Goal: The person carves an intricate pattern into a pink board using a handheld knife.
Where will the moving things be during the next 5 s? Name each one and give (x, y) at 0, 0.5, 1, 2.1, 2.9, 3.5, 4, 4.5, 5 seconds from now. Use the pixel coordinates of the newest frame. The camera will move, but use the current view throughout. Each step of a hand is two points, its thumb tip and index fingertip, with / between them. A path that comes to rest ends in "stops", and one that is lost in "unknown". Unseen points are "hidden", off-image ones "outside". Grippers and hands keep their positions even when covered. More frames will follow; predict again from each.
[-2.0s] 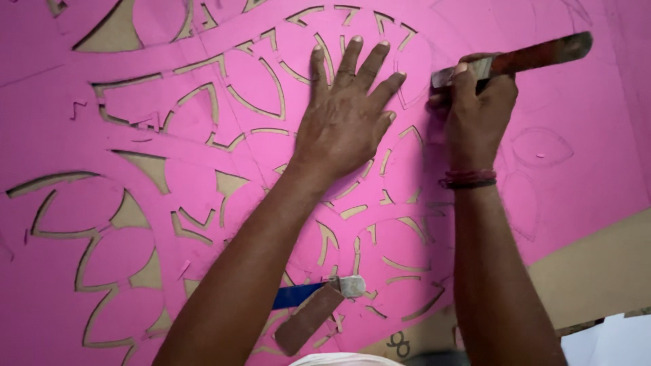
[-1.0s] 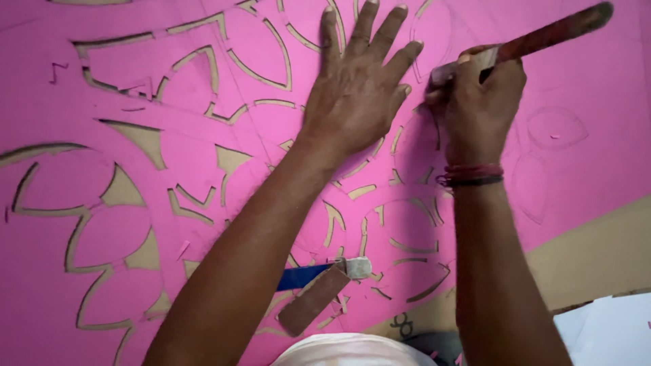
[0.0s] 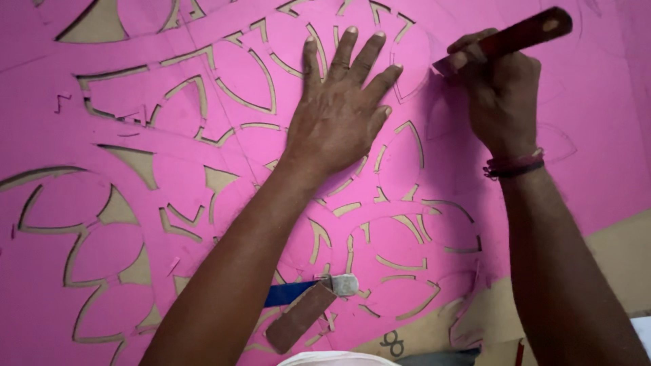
knife with dark red wooden handle: (503, 42) (485, 31) (469, 21) (480, 5) (466, 0) outside outside outside (445, 3)
left hand: (388, 111)/(397, 66) (395, 119)/(396, 65) (395, 119)/(397, 63) (397, 114)/(399, 57) (381, 97)/(375, 45) (381, 98)/(375, 45) (380, 96)/(375, 42) stops
right hand: (464, 54)/(457, 59) (462, 41)/(450, 41) (461, 36)/(455, 46) (465, 33)/(456, 42) (427, 22)/(420, 23) (402, 30)/(401, 26) (414, 21)/(415, 24) (429, 14)/(429, 22) (423, 28)/(423, 36)

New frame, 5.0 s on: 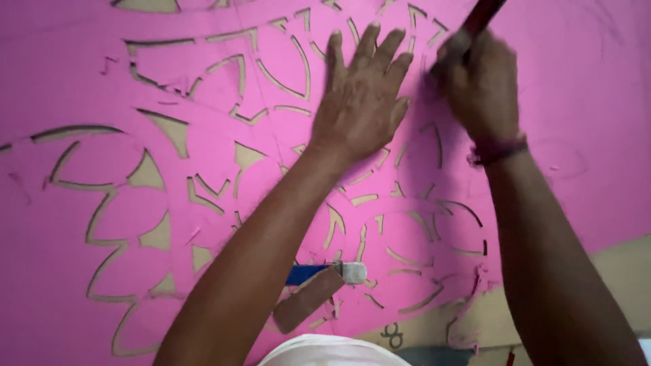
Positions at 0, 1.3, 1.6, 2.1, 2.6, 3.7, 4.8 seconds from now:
knife with dark red wooden handle: (475, 22) (522, 113) (518, 49) (513, 83) (515, 80) (506, 33) (517, 38)
thin pink cut-out strip: hidden hidden hidden (421, 80) (416, 65) (416, 81) (418, 75)
left hand: (406, 103)/(406, 51) (417, 74)/(411, 66) (412, 79)/(406, 69) (411, 85)/(410, 80) (410, 79)/(401, 79) (413, 87)/(405, 83) (414, 84)/(409, 80)
right hand: (452, 44)/(451, 52) (478, 104)/(472, 103) (477, 57)/(477, 59) (473, 78)/(474, 78) (475, 78)/(476, 77) (467, 47)/(470, 46) (475, 49)/(476, 51)

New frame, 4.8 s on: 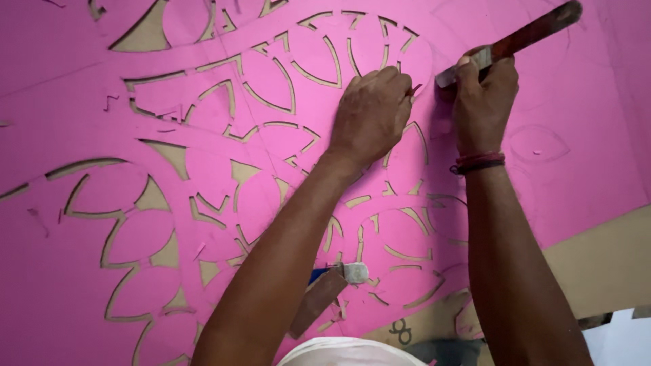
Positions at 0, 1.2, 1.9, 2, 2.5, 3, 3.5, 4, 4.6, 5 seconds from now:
knife with dark red wooden handle: (509, 46) (489, 85) (500, 96) (499, 88) (520, 17) (492, 3) (481, 43) (515, 43) (495, 48) (501, 56)
left hand: (411, 99)/(405, 96) (409, 92)/(402, 95) (419, 145)/(415, 136) (420, 162)/(420, 152) (416, 54)/(427, 17) (410, 47)/(419, 12) (410, 49)/(421, 13) (404, 54)/(423, 24) (413, 67)/(422, 48) (409, 54)/(420, 48)
right hand: (468, 59)/(470, 60) (453, 89)/(453, 90) (464, 91)/(462, 92) (463, 88)/(462, 86) (480, 26)/(483, 25) (466, 24)/(466, 18) (447, 50)/(443, 56) (476, 49)/(476, 51) (462, 48)/(460, 52) (469, 47)/(464, 54)

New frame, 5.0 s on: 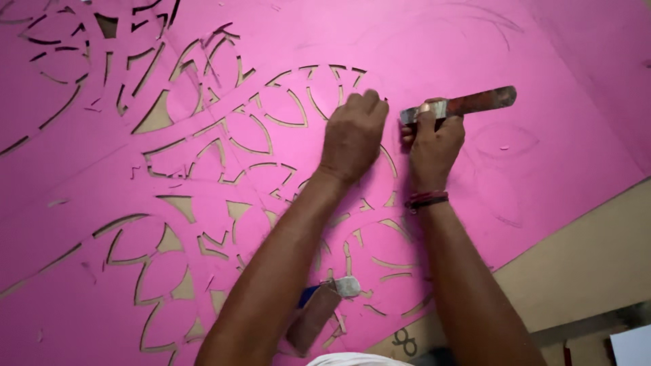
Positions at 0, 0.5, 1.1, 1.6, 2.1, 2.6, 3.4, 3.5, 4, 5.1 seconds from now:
knife with dark red wooden handle: (459, 107) (462, 116) (425, 112) (405, 85) (465, 97) (485, 186) (446, 63) (446, 64) (430, 23) (408, 5)
thin pink cut-out strip: (386, 101) (430, 30) hidden hidden hidden hidden hidden hidden hidden hidden
left hand: (374, 120)/(381, 114) (423, 46)/(425, 36) (376, 108)/(377, 56) (374, 95)/(371, 45) (371, 96)/(376, 49) (378, 115)/(370, 58) (373, 123)/(356, 64) (371, 119)/(354, 66) (370, 114)/(354, 65) (370, 106)/(363, 66)
right hand: (427, 104)/(425, 109) (430, 113)/(429, 115) (391, 122)/(395, 116) (381, 106)/(383, 105) (413, 113)/(408, 114) (438, 183)/(441, 172) (407, 63)/(411, 53) (406, 63)/(410, 51) (397, 37)/(398, 37) (397, 32)/(394, 34)

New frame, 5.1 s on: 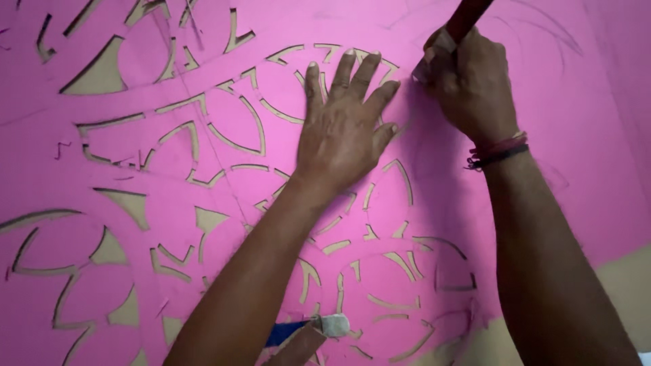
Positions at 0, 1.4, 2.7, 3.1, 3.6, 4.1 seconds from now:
knife with dark red wooden handle: (460, 23) (510, 68) (473, 56) (475, 60) (494, 74) (466, 69)
right hand: (439, 50)/(435, 53) (456, 77)/(453, 76) (445, 75)/(438, 82) (445, 79)/(440, 87) (455, 81)/(449, 84) (439, 84)/(434, 84)

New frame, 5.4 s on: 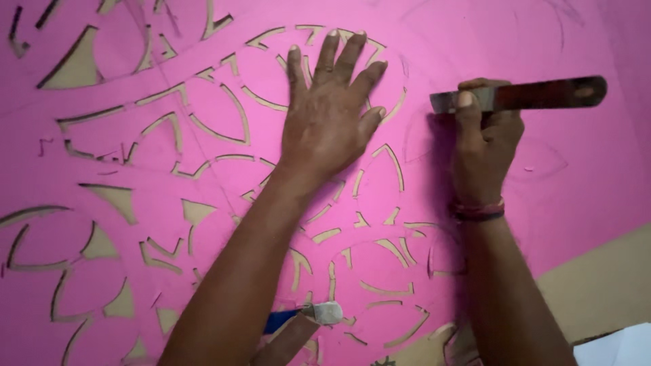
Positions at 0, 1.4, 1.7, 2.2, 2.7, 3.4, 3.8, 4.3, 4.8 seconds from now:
knife with dark red wooden handle: (517, 97) (417, 41) (427, 43) (442, 44) (501, 33) (485, 38) (496, 44) (470, 31) (421, 51)
right hand: (471, 90)/(466, 93) (434, 30)/(420, 33) (435, 31)/(426, 40) (447, 44)/(445, 50) (463, 45)/(457, 51) (462, 57)/(456, 52) (455, 54)/(451, 54) (439, 50)/(430, 51) (432, 40)/(426, 48)

